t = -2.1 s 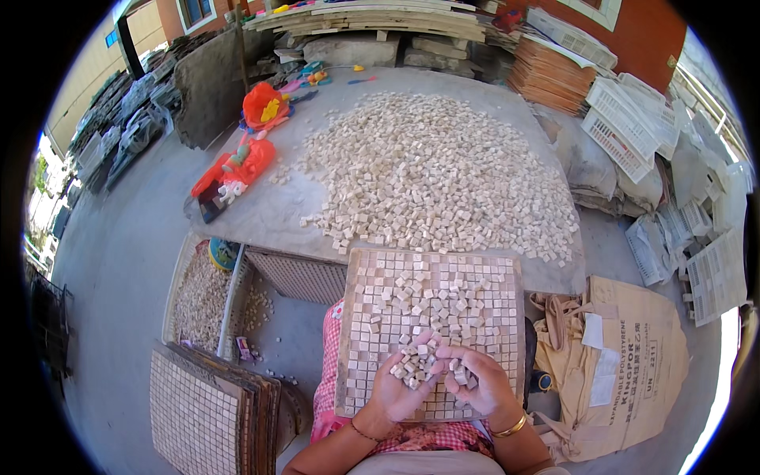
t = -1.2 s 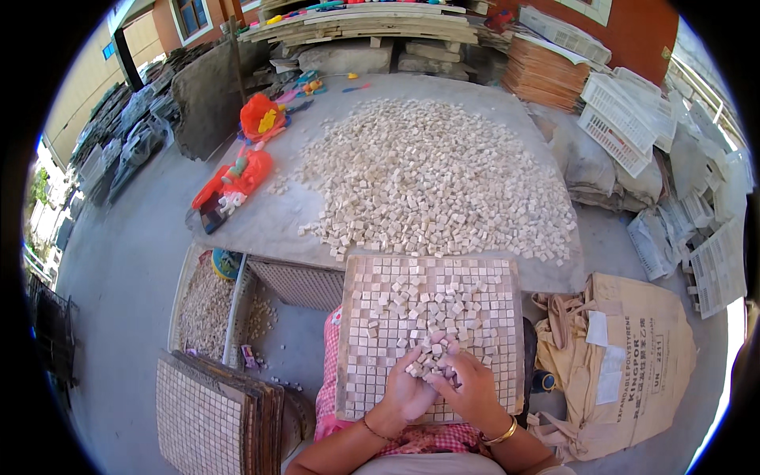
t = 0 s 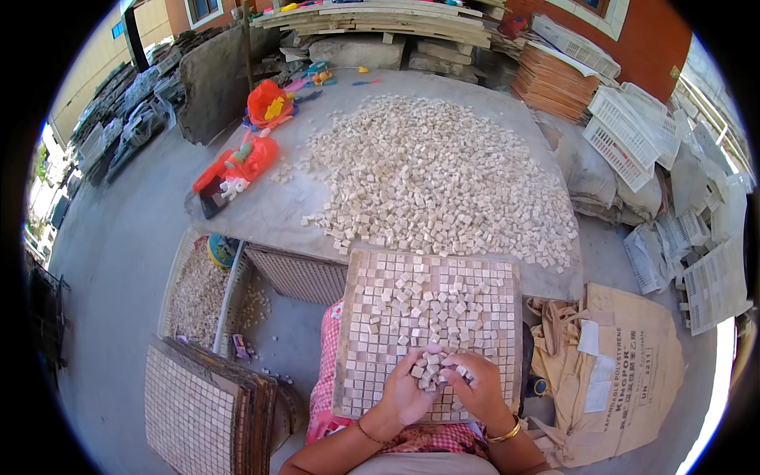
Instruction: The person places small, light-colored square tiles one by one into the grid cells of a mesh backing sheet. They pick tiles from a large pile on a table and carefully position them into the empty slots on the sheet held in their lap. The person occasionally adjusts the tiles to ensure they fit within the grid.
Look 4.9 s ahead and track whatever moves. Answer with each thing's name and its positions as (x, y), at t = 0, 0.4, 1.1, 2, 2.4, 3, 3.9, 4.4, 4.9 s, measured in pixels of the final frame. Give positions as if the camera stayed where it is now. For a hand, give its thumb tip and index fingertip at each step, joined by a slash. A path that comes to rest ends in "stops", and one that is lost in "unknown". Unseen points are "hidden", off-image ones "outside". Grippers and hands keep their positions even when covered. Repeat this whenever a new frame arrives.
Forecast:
handful of small stone tiles: (429, 370) (432, 378) (427, 371) (434, 371) (426, 373) (409, 357) (414, 356) (415, 352) (412, 349)
left hand: (416, 350)/(435, 349) (421, 356)/(439, 353) (412, 348)/(447, 349) (410, 344)/(448, 347) (410, 346)/(446, 347) (380, 334)/(420, 327) (380, 337)/(424, 329) (381, 341)/(423, 329) (379, 342)/(418, 327)
right hand: (445, 373)/(445, 359) (444, 369)/(441, 355) (421, 384)/(424, 366) (483, 361)/(468, 360) (430, 384)/(428, 371) (423, 362)/(423, 346) (430, 379)/(427, 374) (415, 380)/(419, 365) (414, 371)/(418, 359)

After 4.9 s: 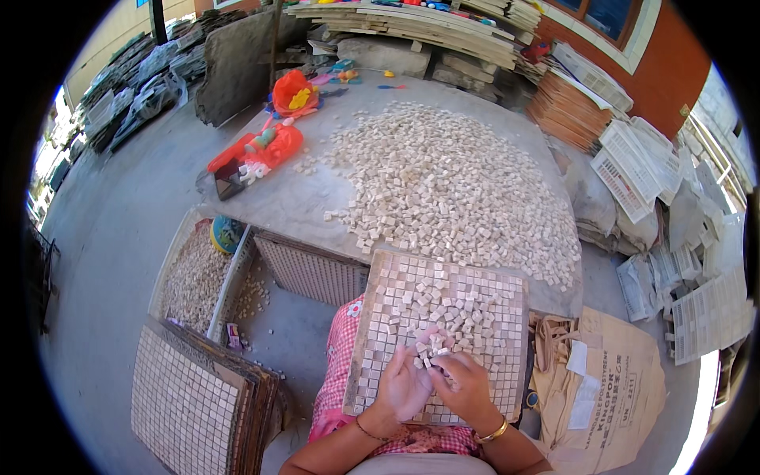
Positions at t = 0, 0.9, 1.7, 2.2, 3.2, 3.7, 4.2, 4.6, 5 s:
handful of small stone tiles: (430, 351) (418, 367) (425, 369) (424, 371) hidden hidden hidden hidden hidden
left hand: (400, 342)/(436, 330) (400, 344)/(425, 327) (415, 348)/(442, 334) (421, 348)/(453, 341) (308, 315)/(310, 309) (438, 403)/(444, 393) (436, 384)/(441, 381) (407, 333)/(411, 325) (370, 316)/(373, 319)
right hand: (430, 373)/(436, 361) (451, 379)/(454, 374) (470, 361)/(465, 357) (438, 379)/(440, 364) (455, 398)/(457, 387) (459, 393)/(462, 380) (451, 397)/(454, 378) (458, 382)/(463, 370) (458, 345)/(466, 328)

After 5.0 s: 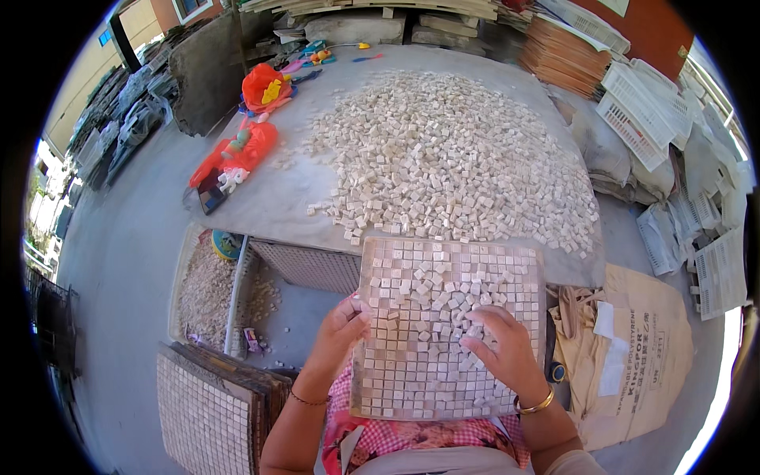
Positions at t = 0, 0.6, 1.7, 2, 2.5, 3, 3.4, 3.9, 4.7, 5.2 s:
left hand: (368, 314)/(372, 316) (333, 358)/(342, 357) (436, 384)/(444, 354) (454, 331)/(467, 295) (410, 349)/(426, 315) (420, 376)/(430, 342) (402, 373)/(405, 354) (437, 408)/(451, 390) (415, 393)/(422, 379) (448, 399)/(452, 387)
right hand: (466, 338)/(474, 318) (479, 361)/(481, 355) (479, 379)/(483, 364) (514, 374)/(518, 362) (450, 370)/(458, 331) (462, 387)/(451, 371) (462, 357)/(454, 341) (472, 391)/(472, 369) (501, 364)/(501, 344) (486, 366)/(489, 354)

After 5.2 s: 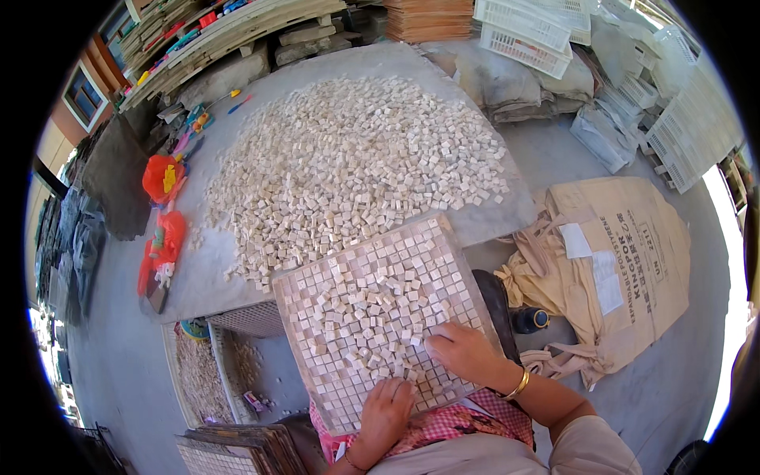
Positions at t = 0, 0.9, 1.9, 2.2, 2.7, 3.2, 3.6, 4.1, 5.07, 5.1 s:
left hand: (413, 398)/(410, 386) (415, 407)/(414, 395) (418, 407)/(417, 395) (417, 408)/(417, 395) (419, 409)/(418, 398) (415, 405)/(414, 394) (423, 337)/(423, 325) (419, 317)/(418, 302) (412, 336)/(411, 323) (414, 336)/(412, 324)
right hand: (437, 353)/(433, 342) (467, 362)/(462, 357) (461, 330)/(458, 319) (460, 330)/(456, 326) (457, 328)/(455, 322) (465, 305)/(464, 292) (464, 306)/(460, 298) (445, 309)/(451, 303) (448, 301)/(449, 292) (449, 301)/(450, 292)

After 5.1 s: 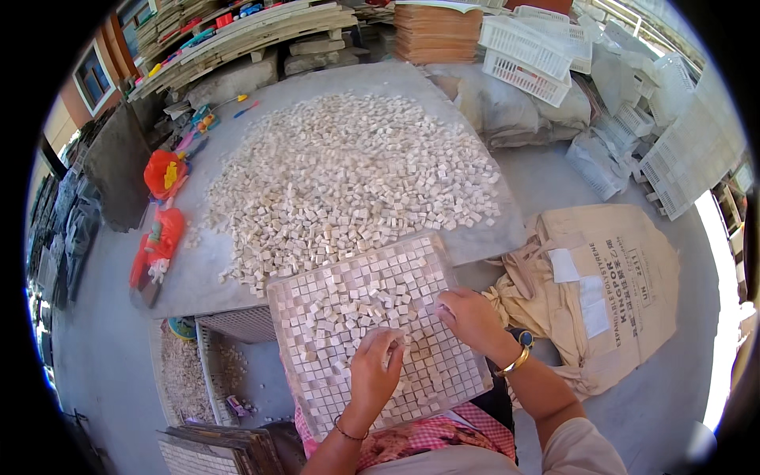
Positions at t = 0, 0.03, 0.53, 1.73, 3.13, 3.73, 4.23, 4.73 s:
left hand: (402, 347)/(402, 335) (403, 348)/(403, 335) (420, 311)/(421, 299) (372, 325)/(372, 321) (401, 324)/(400, 312) (412, 329)/(411, 319) (400, 333)/(400, 323) (402, 344)/(397, 332)
right hand: (437, 316)/(439, 308) (439, 316)/(440, 307) (453, 325)/(456, 318) (415, 312)/(414, 302) (412, 306)/(414, 305) (445, 310)/(445, 303) (424, 316)/(420, 310) (449, 340)/(449, 335)

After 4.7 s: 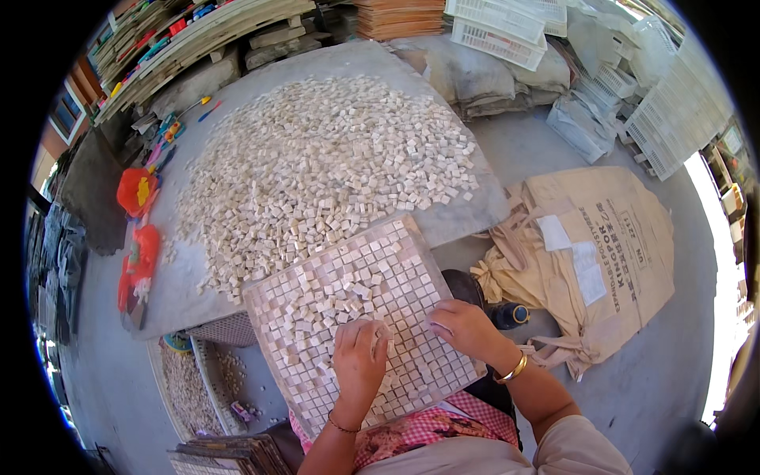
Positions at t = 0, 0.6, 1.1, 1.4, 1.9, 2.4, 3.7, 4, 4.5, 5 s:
small light square tile: hidden hidden hidden hidden hidden hidden hidden (439, 312) (450, 333) (449, 346)
left hand: (384, 338)/(377, 326) (376, 347)/(370, 338) (370, 348)/(363, 339) (369, 347)/(363, 337) (371, 347)/(365, 338) (380, 348)/(373, 339) (407, 346)/(400, 337) (409, 343)/(404, 332) (413, 339)/(411, 333) (301, 383)/(305, 379)
right hand: (433, 328)/(433, 323) (429, 322)/(427, 318) (415, 311)/(411, 305) (416, 314)/(408, 304) (419, 316)/(415, 312) (418, 313)/(412, 309) (420, 332)/(418, 320) (435, 322)/(433, 310) (455, 334)/(451, 330) (450, 347)/(450, 339)

